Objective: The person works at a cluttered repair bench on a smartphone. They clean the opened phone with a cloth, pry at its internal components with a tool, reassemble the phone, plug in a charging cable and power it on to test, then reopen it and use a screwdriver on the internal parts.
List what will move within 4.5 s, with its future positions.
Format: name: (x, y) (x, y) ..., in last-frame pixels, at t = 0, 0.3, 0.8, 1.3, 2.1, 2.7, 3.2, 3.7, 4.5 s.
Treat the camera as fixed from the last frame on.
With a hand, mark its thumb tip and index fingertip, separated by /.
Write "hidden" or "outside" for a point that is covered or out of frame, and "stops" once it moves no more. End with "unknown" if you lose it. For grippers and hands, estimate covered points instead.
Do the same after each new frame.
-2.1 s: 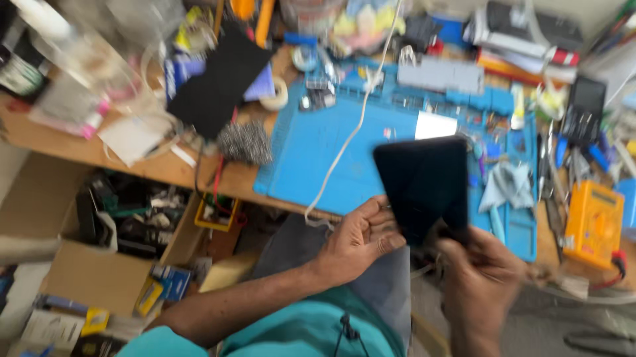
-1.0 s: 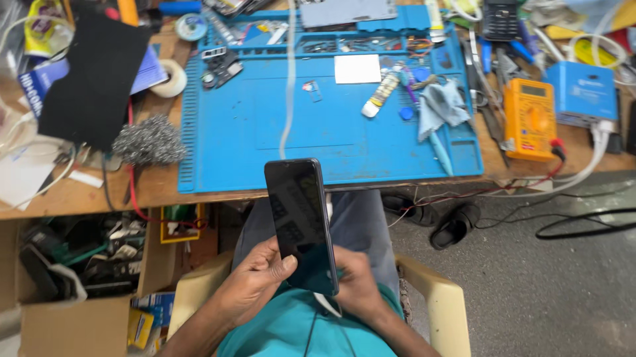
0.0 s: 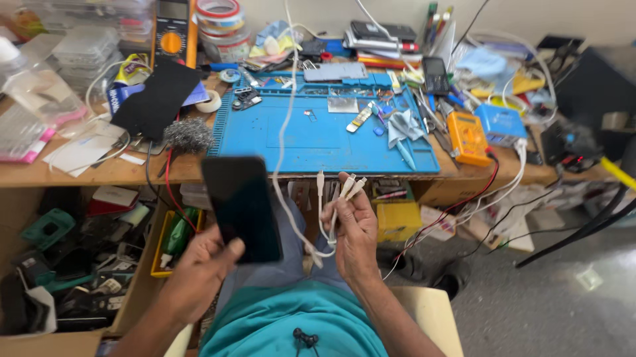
black Vivo smartphone: (242, 208) (225, 159) (244, 174) (275, 192) (272, 196) (265, 194) (257, 189) (259, 163) (312, 163)
white multi-head charging cable: (333, 223) (325, 243) (313, 255) (325, 234) (329, 243) (333, 259) (325, 265) (315, 245) (299, 252)
left hand: (242, 242)/(256, 227) (244, 199)/(248, 183) (253, 196)/(261, 189) (269, 204)/(276, 205) (274, 211)/(280, 206) (273, 211)/(278, 207) (277, 214)/(279, 206) (277, 203)/(279, 188) (295, 221)/(294, 211)
right hand: (342, 200)/(340, 178) (347, 211)/(333, 199) (315, 237)/(318, 214) (315, 234)/(312, 223) (309, 242)/(316, 235) (308, 243)/(313, 239) (304, 246)/(308, 240) (288, 259)/(302, 220) (315, 222)/(315, 208)

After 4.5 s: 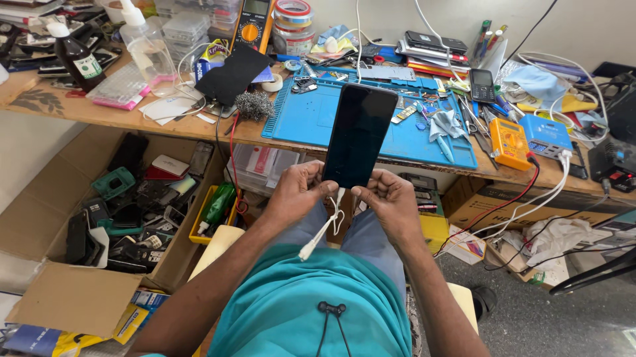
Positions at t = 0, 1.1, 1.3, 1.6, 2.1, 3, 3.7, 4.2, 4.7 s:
black Vivo smartphone: (359, 136) (301, 156) (301, 160) (306, 164) (319, 169) (355, 197) (352, 196) (348, 196) (366, 182)
white multi-head charging cable: (335, 216) (357, 203) (358, 207) (358, 211) (342, 218) (331, 237) (328, 224) (326, 220) (315, 156)
left hand: (336, 186)/(336, 178) (306, 158)/(299, 139) (303, 159)/(300, 144) (310, 166)/(296, 143) (327, 180)/(294, 142) (340, 189)/(342, 168) (342, 187)/(346, 173) (341, 186)/(342, 174) (346, 191)/(344, 175)
right hand: (354, 190)/(355, 178) (341, 198)/(351, 178) (341, 198)/(349, 183) (347, 199)/(353, 190) (345, 198)/(347, 181) (380, 184)/(382, 171) (368, 191)/(371, 174) (364, 191)/(369, 174) (392, 175)/(396, 161)

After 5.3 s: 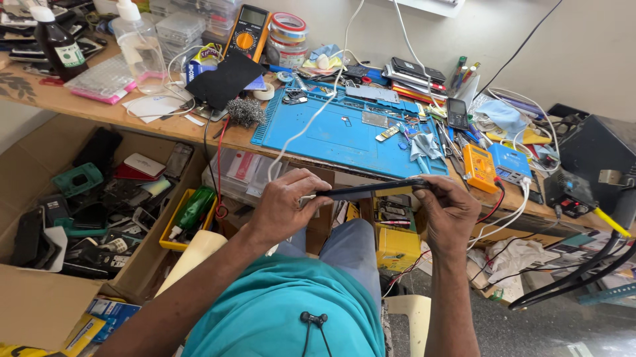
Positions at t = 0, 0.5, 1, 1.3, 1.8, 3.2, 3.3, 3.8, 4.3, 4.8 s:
black Vivo smartphone: (370, 189) (364, 157) (356, 154) (353, 151) (351, 155) (343, 154) (339, 156) (330, 155) (346, 155) (346, 155)
white multi-head charging cable: (272, 171) (316, 228) (328, 230) stops
left hand: (330, 200)/(328, 186) (325, 188)/(323, 182) (325, 192)/(323, 187) (326, 191)/(323, 187) (331, 196)/(331, 191) (320, 194)/(319, 184) (317, 195)/(315, 182) (308, 196)/(309, 186) (322, 193)/(323, 184) (323, 193)/(323, 185)
right hand: (415, 191)/(421, 177) (361, 197)/(368, 175) (354, 196)/(365, 170) (350, 198)/(363, 170) (351, 201)/(357, 177) (344, 198)/(356, 173) (341, 200)/(354, 175) (340, 199)/(348, 177) (345, 198)/(350, 174) (346, 196)/(351, 173)

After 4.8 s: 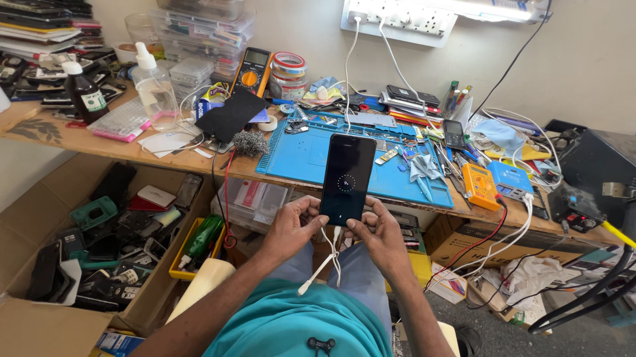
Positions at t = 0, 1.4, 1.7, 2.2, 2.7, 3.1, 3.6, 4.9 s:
black Vivo smartphone: (347, 181) (310, 202) stops
white multi-head charging cable: (333, 255) (333, 269) (335, 270) (331, 270) stops
left hand: (327, 219)/(326, 211) (288, 187)/(302, 179) stops
right hand: (349, 222)/(352, 199) (328, 234)/(337, 202) stops

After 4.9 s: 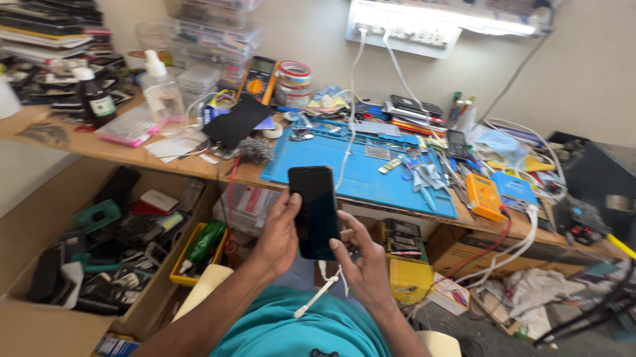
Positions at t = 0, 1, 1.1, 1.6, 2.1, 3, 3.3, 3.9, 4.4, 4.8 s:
black Vivo smartphone: (315, 212) (316, 213) (315, 213) (316, 210) (395, 196) (300, 161) (304, 151) stops
white multi-head charging cable: (334, 278) (333, 277) (332, 277) (331, 277) (346, 274) (312, 225) (309, 205) (309, 189) stops
left hand: (297, 194)/(310, 184) (296, 195)/(311, 186) (296, 195)/(311, 186) (297, 192)/(311, 186) (337, 143)/(342, 139) (286, 164)/(293, 160) (291, 154)/(297, 150) stops
right hand: (333, 243)/(342, 211) (333, 243)/(342, 211) (333, 243)/(342, 211) (333, 241)/(347, 207) (397, 225)/(395, 211) (361, 153)/(360, 152) (348, 157)/(349, 155) (352, 158)/(356, 161) (355, 158)/(355, 157) (370, 169)/(354, 156)

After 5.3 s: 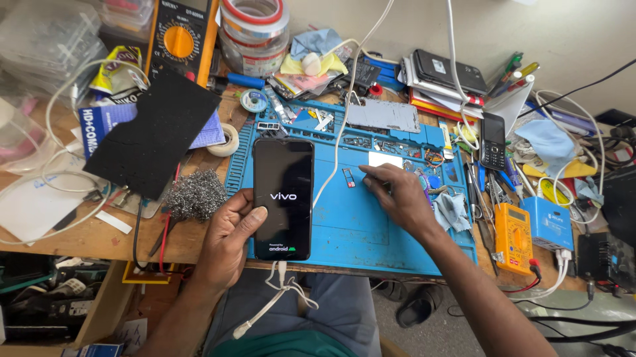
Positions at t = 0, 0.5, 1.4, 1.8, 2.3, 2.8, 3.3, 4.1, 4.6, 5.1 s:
black Vivo smartphone: (283, 199) (284, 201) (328, 252) (328, 256) (324, 256) (323, 256) (274, 167) (268, 189) (374, 246) (385, 235)
white multi-head charging cable: (285, 288) (292, 304) (264, 210) (259, 210) (259, 211) (259, 213) (215, 286) (305, 285) (350, 321) (364, 321)
small SIM tray: (349, 178) (350, 175) (367, 231) (361, 236) (361, 239) hidden hidden hidden hidden hidden
left hand: (262, 212)/(272, 194) (269, 213)/(275, 191) (297, 257)/(320, 239) (290, 256)/(318, 241) (292, 257)/(317, 242) (294, 256)/(318, 239) (244, 198)/(255, 157) (264, 217)/(256, 188) (366, 268)/(365, 236) (305, 228)/(325, 209)
right hand: (366, 185)/(358, 169) (352, 186)/(350, 167) (370, 241)/(367, 215) (366, 246)/(361, 221) (365, 244)/(365, 231) (361, 257)/(360, 235) (375, 232)/(376, 213) (304, 271)/(295, 267) (377, 290)/(379, 262) (398, 274)/(396, 255)

